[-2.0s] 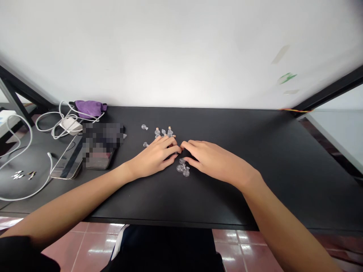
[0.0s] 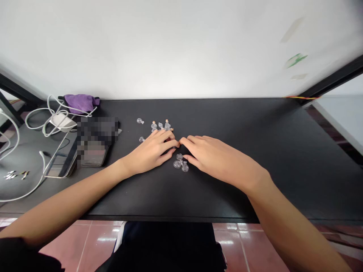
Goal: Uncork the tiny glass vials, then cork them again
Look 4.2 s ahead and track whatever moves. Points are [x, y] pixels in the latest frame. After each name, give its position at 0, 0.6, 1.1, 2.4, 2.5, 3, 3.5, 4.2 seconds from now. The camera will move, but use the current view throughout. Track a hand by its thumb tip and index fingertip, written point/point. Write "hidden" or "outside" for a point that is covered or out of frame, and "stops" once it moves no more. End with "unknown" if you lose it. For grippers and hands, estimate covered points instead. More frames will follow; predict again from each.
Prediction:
right hand: [189, 154]/[185, 152] [191, 155]/[187, 155] [190, 156]/[186, 154] [191, 155]/[186, 155] [190, 155]/[186, 154] [185, 153]/[185, 153] [185, 151]/[189, 153] [179, 129]/[197, 137]

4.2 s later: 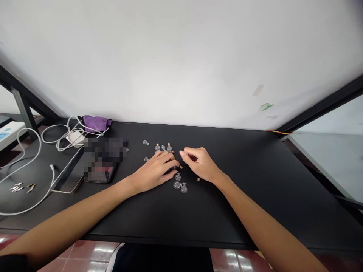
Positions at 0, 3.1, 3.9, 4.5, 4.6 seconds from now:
right hand: [181, 153]/[195, 161] [189, 146]/[200, 159] [196, 140]/[193, 160] [194, 139]/[191, 156] [193, 139]/[191, 157]

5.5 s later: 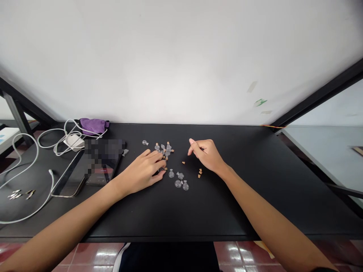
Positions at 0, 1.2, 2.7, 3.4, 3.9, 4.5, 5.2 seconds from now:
tiny clear glass vial: [163, 169] [164, 165] [168, 171] [168, 171] [168, 171] [170, 174] [172, 178]
tiny round glass vial: [171, 174] [171, 174] [171, 174] [171, 174] [171, 174] [171, 174] [176, 182]
small cork stopper: hidden hidden hidden [172, 168] [178, 157] hidden hidden
left hand: [165, 169]/[163, 170] [167, 165]/[170, 165] [164, 163]/[172, 161] [170, 173]/[173, 171] [167, 164]/[164, 164] [168, 168]/[171, 166] [172, 177]/[175, 176]
right hand: [189, 140]/[190, 157] [195, 159]/[202, 160] [184, 155]/[189, 161] [172, 165]/[176, 172] [178, 156]/[187, 163] [188, 156]/[197, 161] [188, 158]/[198, 162]

